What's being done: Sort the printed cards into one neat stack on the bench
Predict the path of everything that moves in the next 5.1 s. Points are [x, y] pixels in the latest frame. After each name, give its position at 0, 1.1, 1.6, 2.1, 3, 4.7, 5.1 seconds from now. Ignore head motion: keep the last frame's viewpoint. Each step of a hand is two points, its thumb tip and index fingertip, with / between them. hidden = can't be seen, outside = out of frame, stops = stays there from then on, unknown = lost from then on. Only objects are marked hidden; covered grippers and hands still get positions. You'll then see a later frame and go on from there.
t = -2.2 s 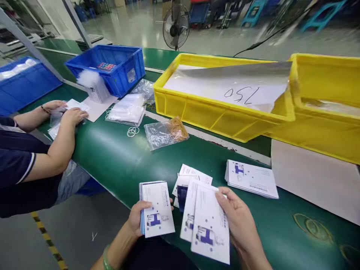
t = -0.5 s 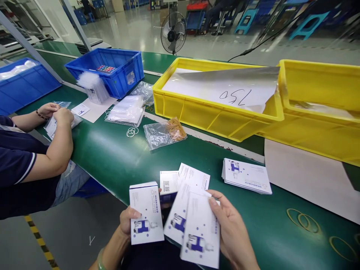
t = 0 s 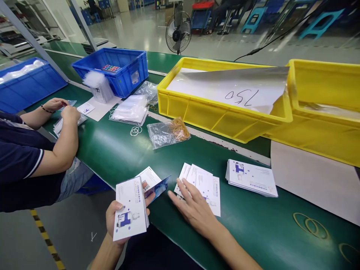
bunch of white and blue printed cards: [130, 209] [114, 198] [129, 199] [142, 202] [167, 209] hidden [161, 204]
left hand: [124, 205]/[142, 183] [97, 197]/[112, 174] [117, 198]/[129, 175] unknown
right hand: [181, 197]/[166, 192] [156, 236]/[152, 218] [161, 237]/[151, 230] [198, 187]/[193, 182] [193, 224]/[181, 213] [202, 205]/[197, 199] [217, 188]/[216, 180]

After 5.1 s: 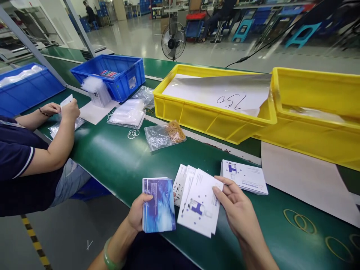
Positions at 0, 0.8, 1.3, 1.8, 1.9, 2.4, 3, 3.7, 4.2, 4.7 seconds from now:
bunch of white and blue printed cards: [158, 205] [157, 208] [153, 201] [156, 201] [157, 197] [161, 206] [157, 203] [159, 204] [158, 202] [165, 209]
left hand: [153, 196]/[167, 196] [155, 200]/[167, 195] [148, 191]/[161, 188] [159, 189]/[166, 190] [155, 186]/[167, 187] [161, 192]/[173, 194] [158, 187]/[168, 191] [155, 189]/[170, 192] [158, 184]/[167, 187] [166, 192]/[174, 194]
right hand: [211, 187]/[211, 180] [195, 206]/[191, 205] [206, 184]/[206, 180] [189, 237]/[177, 227] [204, 231]/[191, 226] [206, 193]/[204, 190] [184, 235]/[171, 226] [204, 192]/[203, 188] [184, 231]/[171, 222] [192, 198]/[189, 191]

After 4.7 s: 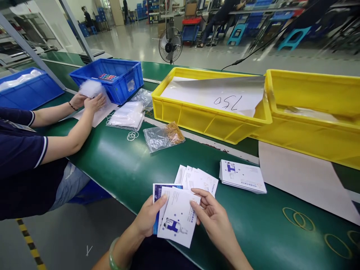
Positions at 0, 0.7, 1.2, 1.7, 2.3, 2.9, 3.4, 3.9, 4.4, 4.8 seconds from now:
bunch of white and blue printed cards: [166, 210] [159, 195] hidden hidden hidden hidden hidden hidden hidden hidden
large pile of white printed cards: [197, 182] [197, 182] [197, 182] [194, 208] outside [247, 242] [223, 201] [216, 199] [216, 198] [216, 205]
left hand: [167, 193]/[174, 195] [152, 178]/[167, 181] [163, 183]/[172, 186] [149, 232]/[154, 234] [162, 244]/[159, 228] [194, 227]/[184, 189] [188, 203]/[176, 180] [182, 209]/[180, 197] [180, 214]/[178, 189] [178, 208]/[184, 196]
right hand: [192, 198]/[189, 191] [196, 230]/[181, 222] [202, 180]/[198, 179] [183, 195]/[186, 176] [174, 236]/[181, 208] [235, 227]/[222, 188] [213, 207]/[213, 185] [223, 230]/[210, 189] [223, 221]/[208, 191] [251, 170]/[258, 167]

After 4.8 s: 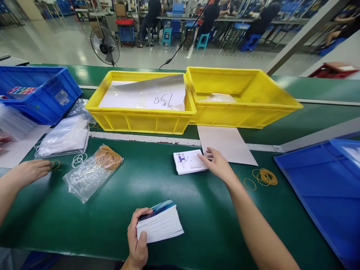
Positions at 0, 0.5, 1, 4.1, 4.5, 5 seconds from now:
large pile of white printed cards: [160, 223] [160, 223] [161, 223] hidden [157, 202] [157, 203]
small neat stack of white printed cards: [190, 161] [183, 168] [160, 180] hidden hidden hidden
left hand: [142, 231]/[148, 211] [145, 228]/[150, 213] [147, 231]/[131, 199] unknown
right hand: [195, 156]/[201, 151] [185, 163]/[189, 160] [167, 185]/[170, 169] [188, 187]/[179, 173] [206, 239]/[189, 211] [202, 248]/[184, 225]

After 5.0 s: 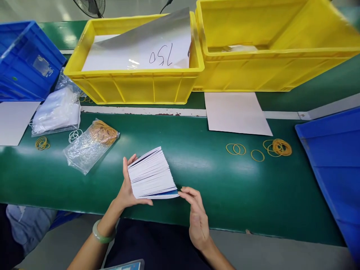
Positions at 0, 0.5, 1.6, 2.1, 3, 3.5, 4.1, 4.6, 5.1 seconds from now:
right hand: [194, 214]/[178, 195] [188, 208]/[176, 187] [183, 204]/[176, 183] [182, 203]/[175, 182] [182, 205]/[174, 182] [181, 201]/[175, 178] [182, 203]/[172, 188] [183, 201]/[174, 185] [182, 198]/[172, 181]

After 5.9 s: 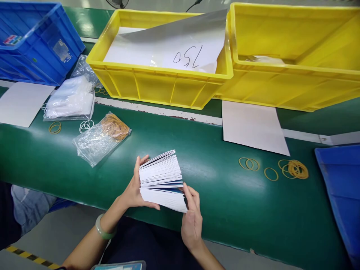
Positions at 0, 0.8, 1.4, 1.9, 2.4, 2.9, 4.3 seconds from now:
right hand: [191, 211]/[185, 185] [193, 207]/[182, 187] [193, 205]/[182, 184] [194, 201]/[181, 180] [194, 197]/[180, 179] [194, 197]/[181, 173] [194, 191]/[181, 169]

